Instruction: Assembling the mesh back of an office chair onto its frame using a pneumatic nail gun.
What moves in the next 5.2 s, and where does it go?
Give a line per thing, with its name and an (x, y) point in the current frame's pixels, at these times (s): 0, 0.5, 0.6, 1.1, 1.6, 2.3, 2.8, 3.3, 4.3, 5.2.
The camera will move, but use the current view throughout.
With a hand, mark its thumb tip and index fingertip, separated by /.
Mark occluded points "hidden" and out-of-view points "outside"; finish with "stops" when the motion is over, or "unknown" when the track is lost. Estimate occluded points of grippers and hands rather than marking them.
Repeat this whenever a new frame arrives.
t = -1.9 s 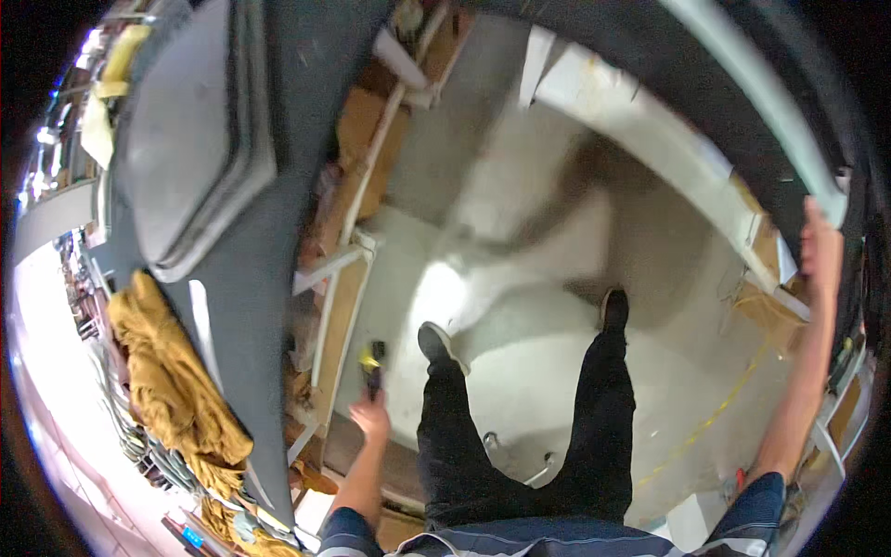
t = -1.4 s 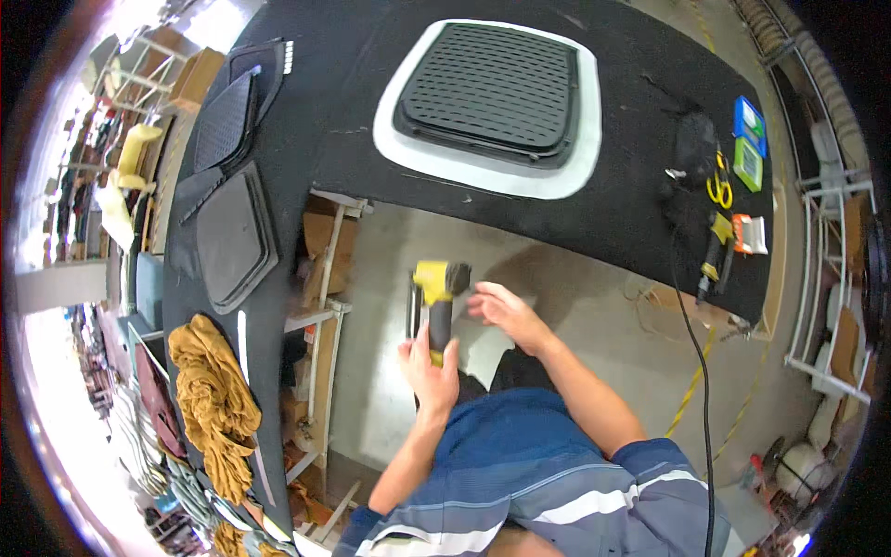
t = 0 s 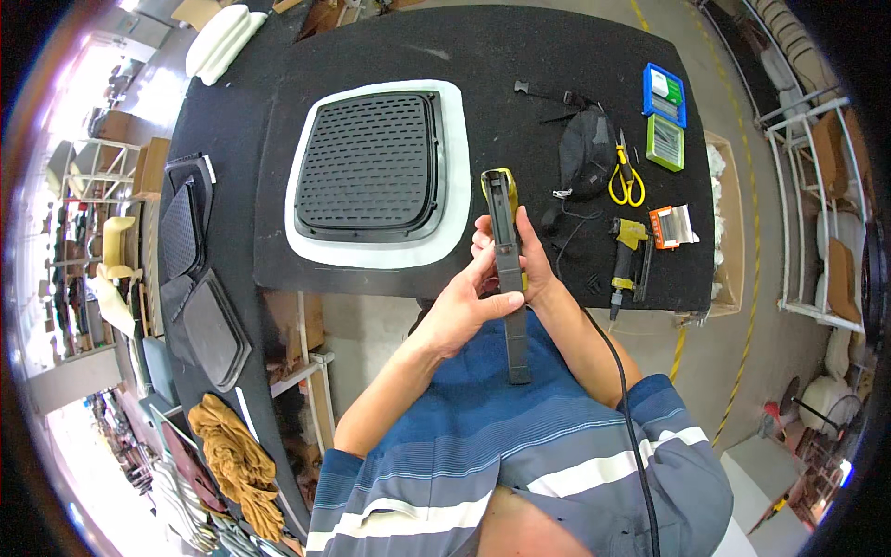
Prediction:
yellow pneumatic nail gun: (504, 234) (504, 218) (505, 218) (495, 204) (503, 202) (507, 203) (516, 215) (573, 228) (564, 196) (511, 177)
left hand: (523, 299)/(514, 243) (504, 277)/(507, 241) (477, 255)/(487, 239) (453, 183)/(453, 187) (442, 188)/(450, 187) (439, 192)/(450, 187) (434, 204)/(437, 204) (516, 205)/(516, 209) (543, 182)/(554, 206) (517, 220)/(513, 197)
right hand: (524, 207)/(478, 225) (519, 199)/(486, 221) (518, 196)/(491, 221) (512, 188)/(487, 214) (523, 187)/(494, 209) (527, 186)/(498, 209) (536, 202)/(506, 221) (589, 225)/(560, 234) (576, 194)/(550, 206) (570, 335)/(564, 322)

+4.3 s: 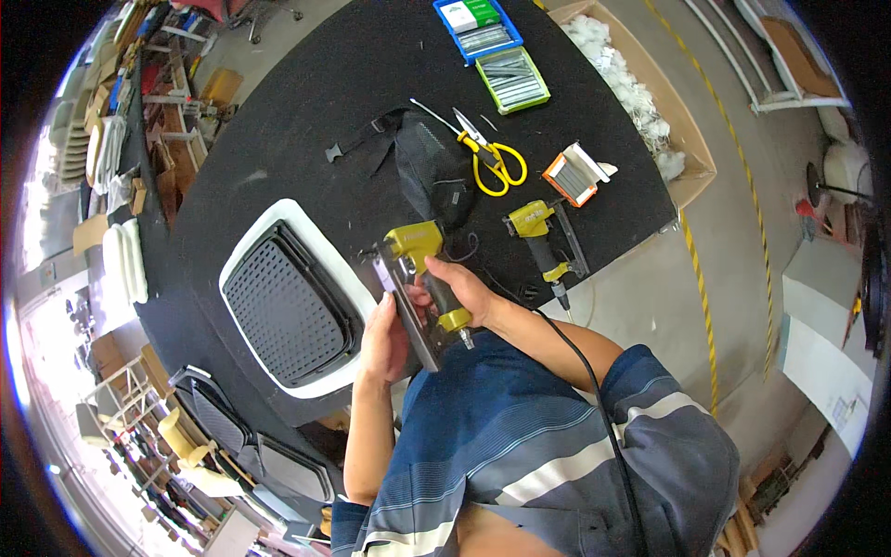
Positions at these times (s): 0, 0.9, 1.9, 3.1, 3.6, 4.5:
yellow pneumatic nail gun: (420, 272) (355, 315) (347, 331) (358, 355) (335, 365) (323, 401)
air hose with coupler: (564, 302) (564, 302) (564, 302) hidden hidden (570, 325)
left hand: (383, 294)/(416, 292) (382, 354)/(373, 323) (359, 348)/(355, 329) (400, 376)/(370, 347) (308, 393)/(353, 381) (326, 393)/(321, 384)
right hand: (432, 255)/(419, 281) (533, 345)/(522, 332) (533, 74)/(530, 71) (349, 338)/(357, 331) (355, 378)/(358, 342) (549, 281)/(561, 277)

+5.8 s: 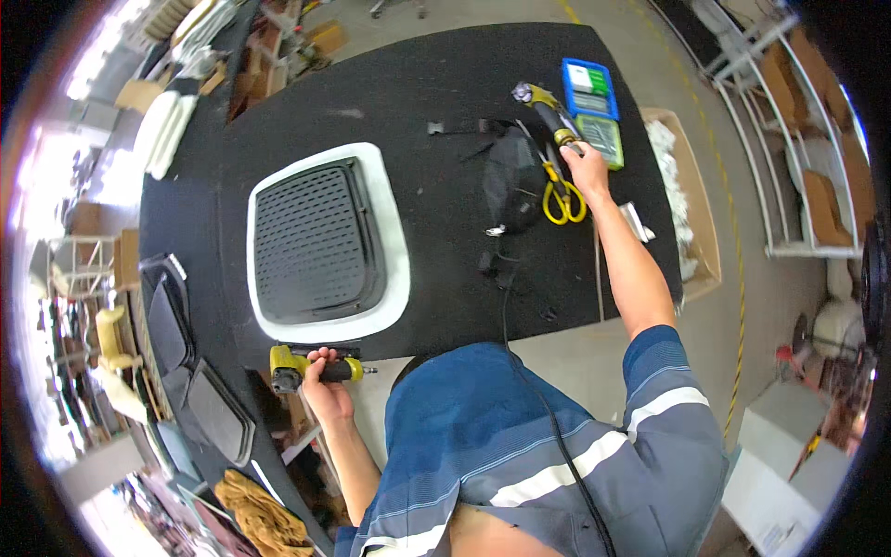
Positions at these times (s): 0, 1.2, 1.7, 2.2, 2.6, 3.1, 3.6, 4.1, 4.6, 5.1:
yellow pneumatic nail gun: (309, 368) (299, 338) (296, 343) (295, 336) (279, 329) (234, 342) (237, 355) (340, 333) (382, 303) (442, 249)
yellow pneumatic nail gun: (548, 111) (534, 85) (515, 51) stops
air hose with coupler: (597, 251) (600, 255) (593, 231) (588, 314) (495, 346) (335, 359) (330, 365) (416, 361) (467, 353) (444, 337)
left hand: (318, 361)/(315, 354) (316, 346)/(315, 340) (310, 348)/(312, 346) (320, 329)/(317, 329) (298, 320)/(296, 323) (238, 329)/(245, 329) (252, 335)/(262, 337) (364, 308)/(365, 308) (414, 321)/(413, 300) (332, 359)/(331, 350)
right hand: (563, 149)/(569, 148) (548, 106)/(557, 113) (550, 109)/(557, 116) (580, 317)/(578, 310) (486, 355)/(489, 340) (343, 355)/(343, 332) (337, 353)/(344, 336) (402, 334)/(398, 312) (421, 310)/(416, 286) (481, 260)/(480, 227)

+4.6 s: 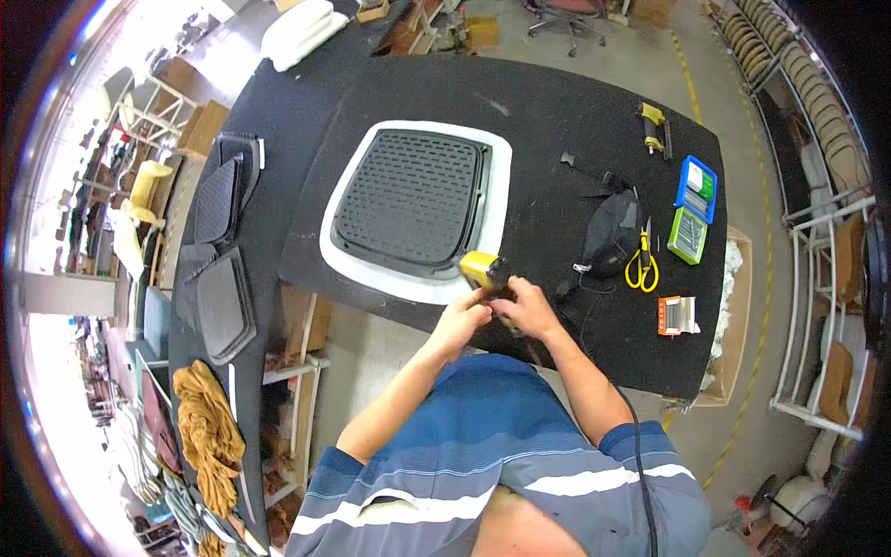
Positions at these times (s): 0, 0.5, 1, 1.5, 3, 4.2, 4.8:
yellow pneumatic nail gun: (487, 276) (541, 262) (551, 259) stops
air hose with coupler: (533, 354) (531, 333) (528, 313) stops
black perforated chair back panel: (412, 198) (412, 198) (415, 205) (411, 203) (418, 212) stops
left hand: (486, 309)/(490, 293) (374, 312)/(376, 304) (345, 267)/(332, 270) (343, 270)/(341, 277) (361, 257)/(351, 252) (360, 289)/(351, 280) (359, 315)/(358, 305)
right hand: (495, 304)/(499, 282) (552, 289)/(565, 261) (506, 300)/(519, 301) (485, 298)/(486, 304) (493, 266)/(509, 266) (515, 284)/(520, 288) (500, 299)/(504, 303)

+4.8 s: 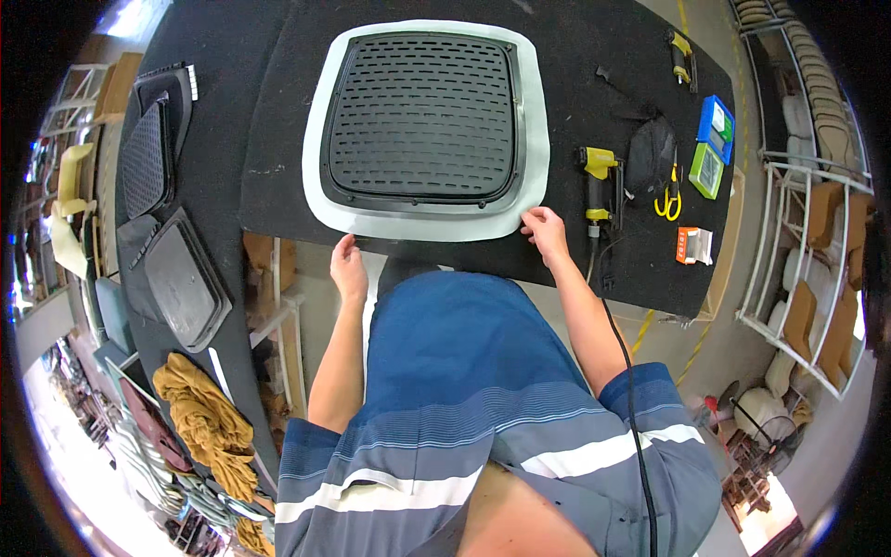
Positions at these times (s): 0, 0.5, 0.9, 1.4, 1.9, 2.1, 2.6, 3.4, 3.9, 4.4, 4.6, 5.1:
yellow pneumatic nail gun: (600, 181) (600, 181) (600, 181) (600, 181) (600, 181) (600, 181) (601, 166) (560, 212) (539, 220) (534, 221) (532, 219) (569, 197)
fabric cover with pale backing: (423, 227) (422, 225) (427, 227) (389, 227) stops
left hand: (352, 249)/(349, 236) (369, 243)/(371, 234) (389, 226)/(393, 217) (504, 185)/(509, 158) (497, 201)/(507, 164) (504, 211)/(510, 164) (503, 203)/(512, 163) stops
right hand: (524, 215)/(526, 219) (516, 213)/(517, 227) (512, 212)/(510, 223) (511, 213)/(513, 230) (504, 197)/(504, 211) (504, 196)/(501, 205) (570, 179)/(583, 176) (560, 232)/(563, 214) (541, 243)/(540, 227) (537, 241)/(537, 224) (534, 238)/(534, 223) (563, 224)/(577, 200)

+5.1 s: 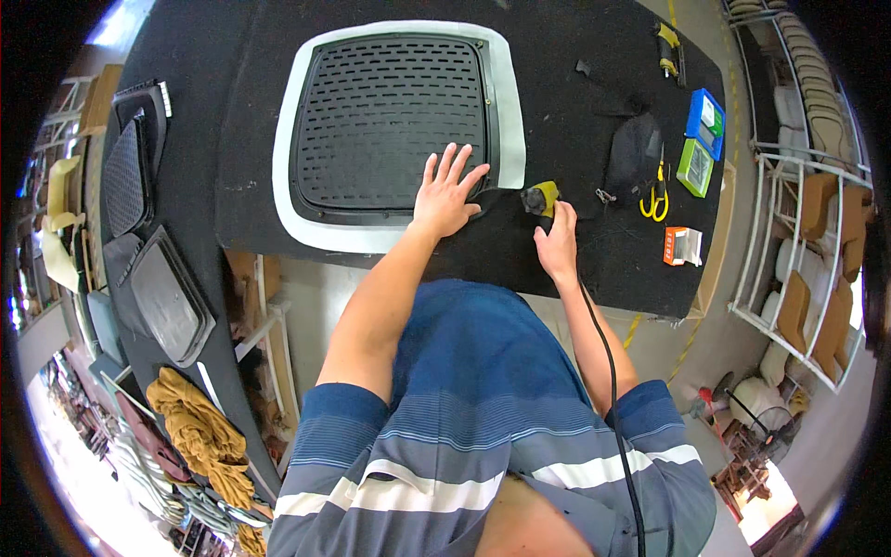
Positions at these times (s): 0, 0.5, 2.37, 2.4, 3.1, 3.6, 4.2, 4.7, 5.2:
yellow pneumatic nail gun: (544, 202) hidden (527, 205) (527, 205) (527, 205) (527, 205) (553, 229) (464, 57) (300, 34)
air hose with coupler: hidden hidden hidden hidden hidden hidden (574, 258) (449, 157) (335, 63)
black perforated chair back panel: (391, 127) (383, 119) (387, 123) (387, 124) (390, 127) (394, 132) (395, 126) (383, 131) (372, 140)
fabric cover with pale backing: (359, 240) (347, 233) (356, 235) (356, 234) (355, 227) (368, 236) (370, 233) (369, 234) (378, 231)
left hand: (477, 207)/(487, 166) (453, 203)/(457, 174) (311, 55)/(311, 55) (311, 55)/(311, 55) (332, 62)/(331, 63) (349, 68)/(333, 62) (354, 65)/(340, 60) stops
right hand: (540, 229)/(554, 203) (507, 182)/(517, 157) (385, 121)/(392, 91) (385, 121)/(392, 91) (384, 122)/(390, 92) (435, 131)/(439, 109) (546, 247)/(578, 221) (476, 86)/(492, 66) (337, 40)/(341, 33)

